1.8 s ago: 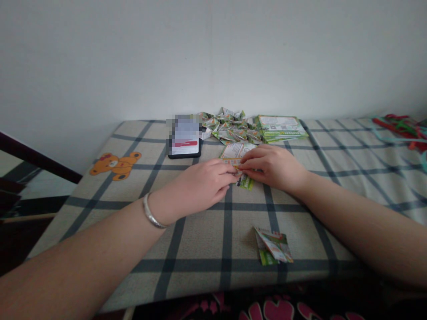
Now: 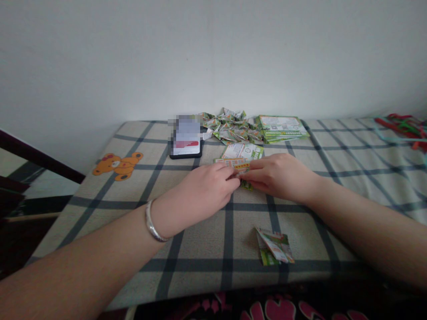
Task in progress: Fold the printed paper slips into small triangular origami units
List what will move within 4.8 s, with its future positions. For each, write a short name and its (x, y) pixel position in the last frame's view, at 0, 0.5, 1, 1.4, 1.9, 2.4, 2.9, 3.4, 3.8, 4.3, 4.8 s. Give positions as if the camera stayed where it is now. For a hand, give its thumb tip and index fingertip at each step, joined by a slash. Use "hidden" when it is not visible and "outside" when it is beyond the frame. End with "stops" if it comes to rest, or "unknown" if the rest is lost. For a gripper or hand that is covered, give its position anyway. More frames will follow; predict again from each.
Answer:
left hand: (232, 189)/(234, 187) (231, 190)/(233, 189) (227, 190)/(234, 188) (225, 189)/(236, 187) (225, 189)/(239, 185) (225, 185)/(237, 187) (228, 184)/(239, 181) (232, 187)/(235, 179) (232, 182)/(229, 179) (230, 177)/(227, 179) (226, 175)/(230, 177)
right hand: (249, 181)/(250, 183) (252, 179)/(249, 180) (259, 172)/(254, 173) (260, 170)/(255, 171) (259, 169)/(258, 170) (256, 166)/(260, 167) (253, 165)/(253, 166) (252, 169)/(258, 171) (246, 175)/(249, 176) (242, 184)/(242, 174) (247, 175)/(240, 171)

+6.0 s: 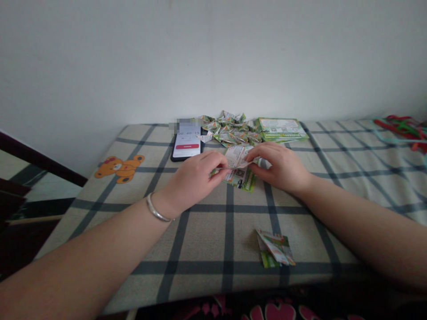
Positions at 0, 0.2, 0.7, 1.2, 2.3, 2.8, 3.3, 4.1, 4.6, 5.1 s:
printed paper slip: (237, 162) (234, 166) (235, 169) (238, 171) (237, 170) stops
left hand: (226, 169)/(225, 171) (226, 166)/(223, 165) (222, 168)/(228, 156) (225, 173)/(235, 168) (226, 179)/(233, 176) (226, 180)/(236, 180) (227, 185)/(239, 185) stops
right hand: (252, 165)/(248, 163) (251, 163)/(251, 162) (245, 167)/(247, 158) (245, 168)/(245, 161) (257, 170)/(244, 169) (252, 175)/(244, 177) (247, 169)/(246, 171) (240, 167)/(240, 169) (242, 166)/(241, 165) (243, 176)/(241, 174)

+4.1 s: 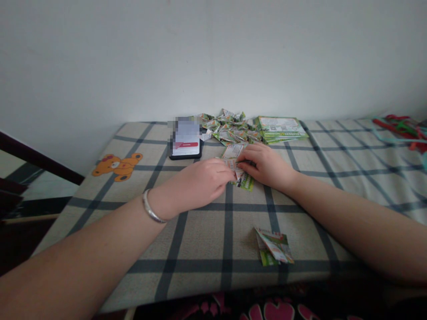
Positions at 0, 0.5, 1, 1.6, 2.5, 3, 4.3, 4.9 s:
right hand: (239, 164)/(239, 167) (241, 164)/(240, 163) (242, 174)/(240, 171) (242, 173)/(238, 170) (242, 171)/(237, 168) (247, 178)/(242, 181) (252, 168)/(254, 173) (254, 163)/(257, 169)

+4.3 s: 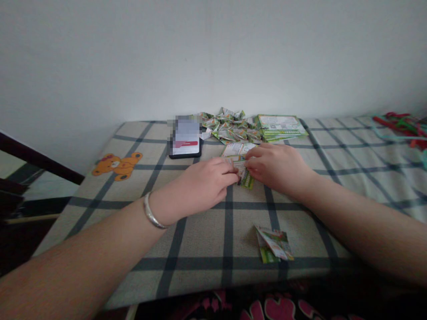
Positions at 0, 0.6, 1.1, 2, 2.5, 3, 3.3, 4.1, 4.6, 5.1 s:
left hand: (227, 186)/(238, 182) (225, 184)/(238, 182) (221, 181)/(232, 177) (219, 175)/(216, 175) (230, 182)/(237, 173) (229, 184)/(240, 177) (228, 185)/(239, 181) (227, 175)/(231, 169) (223, 176)/(231, 171) (225, 177)/(229, 172)
right hand: (252, 167)/(254, 171) (254, 162)/(257, 167) (250, 163)/(254, 166) (247, 163)/(250, 163) (247, 162)/(250, 161) (247, 165)/(237, 152) (246, 166)/(238, 155) (246, 167)/(238, 155) (249, 165)/(239, 158) (246, 168)/(238, 165)

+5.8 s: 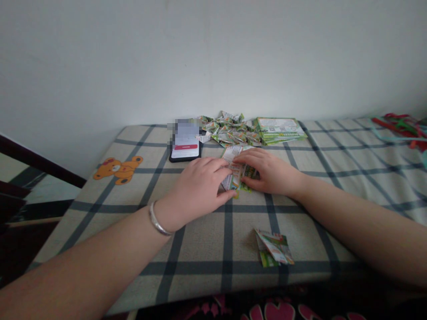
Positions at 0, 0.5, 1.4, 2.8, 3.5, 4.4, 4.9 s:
printed paper slip: (232, 178) (231, 171) (231, 171) (232, 169) (229, 170) stops
left hand: (235, 193)/(233, 173) (223, 180)/(222, 175) (229, 189)/(227, 176) (224, 179)/(219, 182) (227, 178)/(219, 180) (227, 176)/(221, 176) (223, 172)/(223, 170)
right hand: (243, 179)/(232, 165) (243, 178)/(236, 172) (242, 183)/(236, 180) (245, 179)/(251, 183) (236, 178)/(235, 179) (235, 172)/(238, 177) (237, 174)/(238, 175)

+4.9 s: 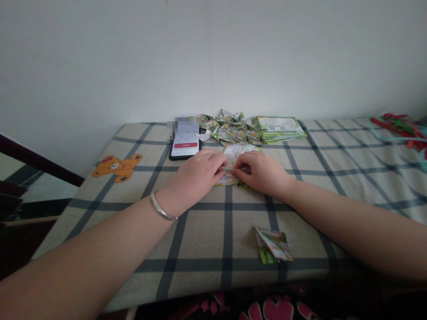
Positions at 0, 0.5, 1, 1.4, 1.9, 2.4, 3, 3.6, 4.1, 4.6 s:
printed paper slip: (229, 171) (232, 171) (236, 169) stops
left hand: (223, 170)/(223, 168) (226, 176)/(229, 175) (227, 177)/(236, 175) (226, 178)/(237, 176) (227, 180)/(237, 177) (228, 177)/(234, 176) (228, 179)/(237, 177) (226, 183)/(235, 178) (224, 181)/(231, 179) (218, 179)/(223, 183)
right hand: (236, 171)/(238, 173) (239, 169)/(241, 170) (246, 167)/(244, 168) (250, 166)/(249, 168) (252, 167)/(249, 170) (245, 171)/(239, 174) (245, 171)/(239, 173) (247, 173)/(247, 176) (254, 174)/(247, 174) (263, 170)/(258, 173)

